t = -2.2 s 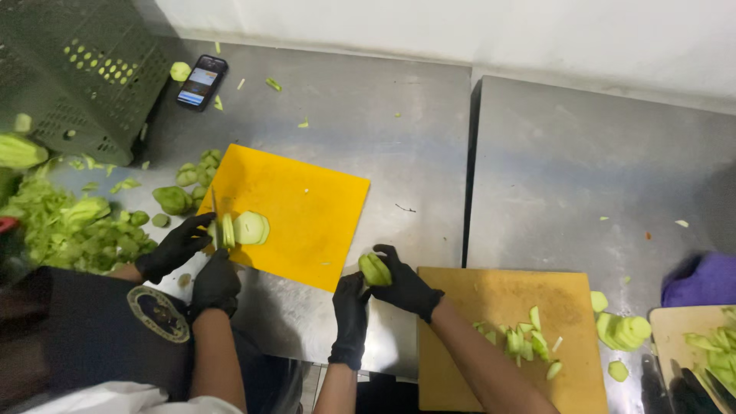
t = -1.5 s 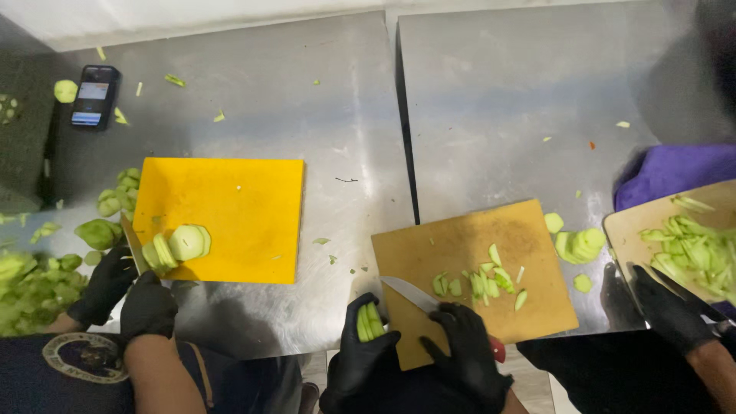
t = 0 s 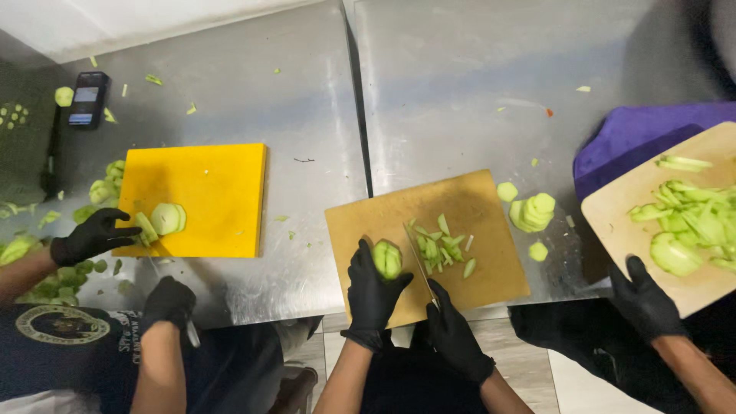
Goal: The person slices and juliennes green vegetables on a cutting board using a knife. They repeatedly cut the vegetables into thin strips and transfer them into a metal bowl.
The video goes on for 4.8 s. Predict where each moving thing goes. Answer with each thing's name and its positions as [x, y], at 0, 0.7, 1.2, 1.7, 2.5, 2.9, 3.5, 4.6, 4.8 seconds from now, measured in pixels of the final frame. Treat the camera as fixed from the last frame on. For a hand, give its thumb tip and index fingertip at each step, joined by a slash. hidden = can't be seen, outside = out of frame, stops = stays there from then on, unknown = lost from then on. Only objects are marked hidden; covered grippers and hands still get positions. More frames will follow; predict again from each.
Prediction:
red-handled knife: [428, 283] [426, 278] [420, 283] [421, 286] [416, 289] [415, 287] [411, 285] [415, 298] [411, 287]
left hand: [410, 282]/[363, 240] [405, 285]/[387, 238] [404, 281]/[386, 247] [395, 275]/[380, 251] [391, 274]/[382, 253] [392, 277]/[382, 255] [392, 275]/[382, 258] [384, 276]/[379, 262] [382, 278]/[376, 263]
right hand: [429, 310]/[429, 284] [430, 314]/[430, 278] [431, 320]/[429, 284] [432, 328]/[431, 288] [427, 327]/[428, 289] [426, 331]/[426, 290] [417, 326]/[418, 287] [416, 312]/[416, 279] [418, 319]/[419, 282]

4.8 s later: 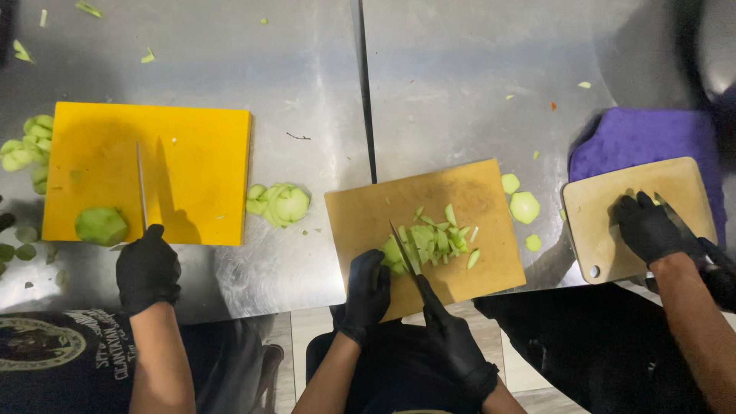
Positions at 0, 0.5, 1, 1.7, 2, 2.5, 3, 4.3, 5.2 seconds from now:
red-handled knife: [417, 279] [408, 283] [409, 294] [407, 287] [406, 287] [407, 289] [410, 288] [411, 279] [400, 286]
right hand: [426, 312]/[427, 275] [413, 323]/[417, 281] [414, 315]/[416, 280] [411, 326]/[415, 287] [408, 327]/[412, 289] [409, 329]/[413, 292] [413, 321]/[416, 286] [414, 314]/[416, 281] [501, 153]/[474, 157]

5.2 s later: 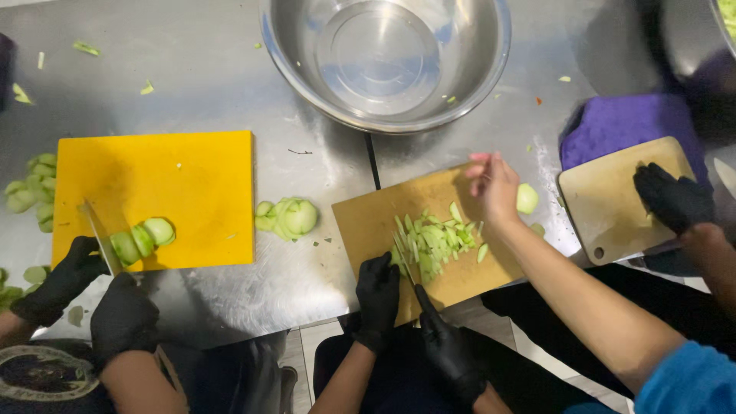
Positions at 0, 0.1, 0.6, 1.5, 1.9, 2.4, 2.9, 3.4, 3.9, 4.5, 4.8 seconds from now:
red-handled knife: [415, 285] [415, 286] [413, 278] [403, 272] [446, 274] [504, 226] [492, 208] [500, 212] [507, 221] stops
stack of pale green vegetable rounds: [296, 217] [296, 217] [296, 217] [296, 217] [296, 217] [296, 217] [296, 217] [296, 217] [306, 197] [291, 207] [304, 219]
left hand: [396, 267]/[390, 252] [395, 268]/[389, 255] [393, 271]/[388, 259] [387, 269]/[384, 261] [374, 270]/[370, 256] [423, 287]/[384, 230] [366, 252]/[324, 234] [273, 200]/[274, 187] [317, 188]/[301, 154] [321, 220]/[263, 190] [333, 234]/[289, 204]
right hand: [499, 146]/[473, 153] [531, 199]/[507, 211] [419, 313]/[416, 283] [409, 299]/[407, 274] [453, 310]/[449, 277] [492, 274]/[497, 239] [489, 235]/[492, 208] [480, 239]/[486, 211] [487, 245]/[495, 220] [292, 215]/[293, 189] [314, 234]/[308, 199]

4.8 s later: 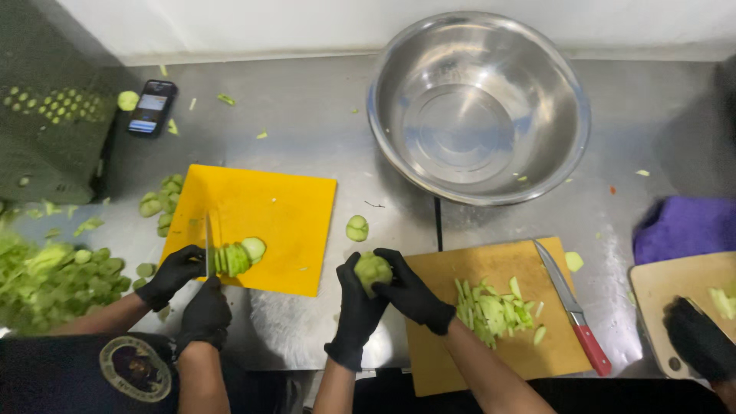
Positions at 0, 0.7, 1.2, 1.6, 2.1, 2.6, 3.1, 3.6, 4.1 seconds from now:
red-handled knife: [573, 308] [573, 308] [573, 308] [566, 312] [447, 364] [464, 339] [473, 345] [465, 335] [467, 357]
stack of pale green vegetable rounds: [373, 271] [617, 340] [604, 309] [619, 323] stops
small bunch of vegetable slices: [357, 228] [357, 228] [357, 228] [359, 226] [364, 232] [429, 315] [448, 321] stops
left hand: [393, 289]/[359, 254] [520, 391]/[539, 362] [363, 265]/[351, 249] [368, 227]/[351, 214] [374, 243]/[356, 224] [430, 328]/[428, 302] [445, 333]/[439, 314] stops
right hand: [376, 286]/[375, 251] [589, 345]/[605, 319] [572, 297]/[595, 269] [556, 351]/[575, 316] [461, 393]/[457, 356] [466, 375]/[468, 339] [477, 387]/[478, 341] [465, 378]/[470, 335] [466, 395]/[473, 354]

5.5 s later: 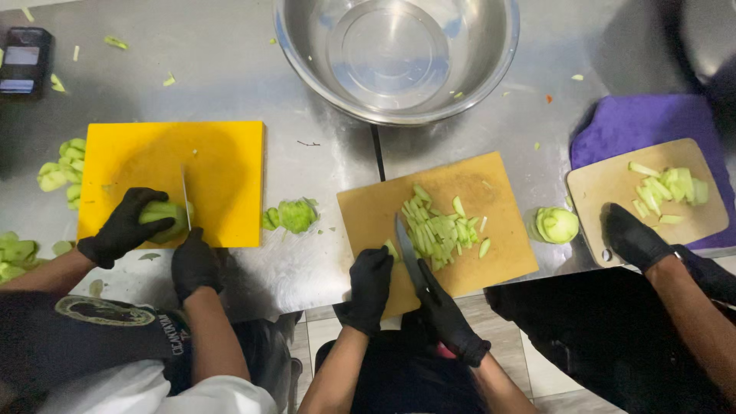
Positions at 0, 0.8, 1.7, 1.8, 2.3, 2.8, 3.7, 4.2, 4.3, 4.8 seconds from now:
red-handled knife: [419, 278] [404, 279] [378, 268] [380, 269] [401, 256] [388, 272] stops
stack of green vegetable rounds: [296, 215] [296, 215] [298, 212] [302, 213] [298, 211] [250, 229] [313, 301] [388, 291] [400, 284] [416, 299]
left hand: [391, 260]/[387, 253] [385, 255]/[385, 255] [317, 237]/[288, 180] [317, 238]/[304, 178] [307, 220]/[304, 189] [199, 225]/[193, 219] [223, 249]/[214, 238] [384, 277]/[396, 262] [400, 283]/[407, 265] [415, 289]/[424, 273]
right hand: [416, 297]/[419, 264] [413, 315]/[415, 277] [399, 304]/[390, 264] [398, 303]/[391, 264] [388, 286]/[379, 254] [337, 250]/[331, 228] [306, 198]/[305, 182] [392, 313]/[374, 253] [398, 310]/[392, 252] [439, 291]/[454, 254]

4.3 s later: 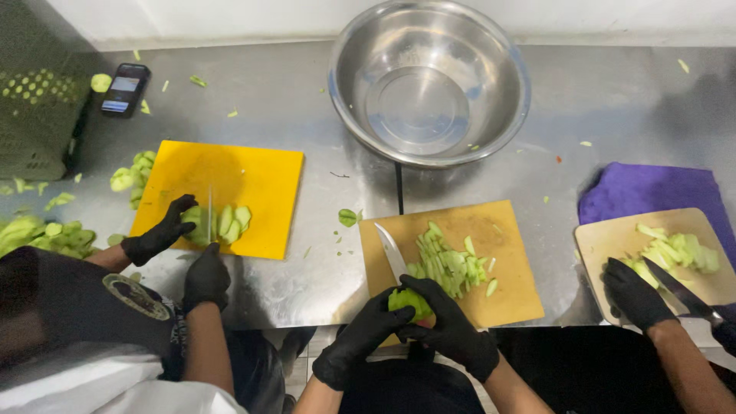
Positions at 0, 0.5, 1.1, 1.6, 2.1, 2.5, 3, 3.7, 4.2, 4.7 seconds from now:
red-handled knife: [401, 274] [401, 274] [411, 286] [426, 319] [419, 316] [416, 314] [422, 317] [416, 302] [423, 308] [416, 307]
stack of green vegetable rounds: [409, 302] [417, 320] [381, 312] [386, 299] [391, 299] [393, 301] [394, 302] [401, 301] stops
half stack of green vegetable rounds: hidden [463, 316] [518, 295] stops
left hand: [408, 309]/[416, 295] [423, 317]/[432, 306] [395, 324]/[374, 292] [396, 313]/[376, 279] [397, 313]/[384, 283] [397, 315]/[386, 285] stops
right hand: [404, 334]/[404, 280] [444, 322]/[462, 288] [418, 329]/[423, 302] [429, 346]/[426, 313] [431, 367]/[425, 325] [434, 374]/[426, 329] [426, 346]/[427, 311] [425, 360]/[425, 318] [428, 343]/[430, 308] [421, 370]/[425, 323]

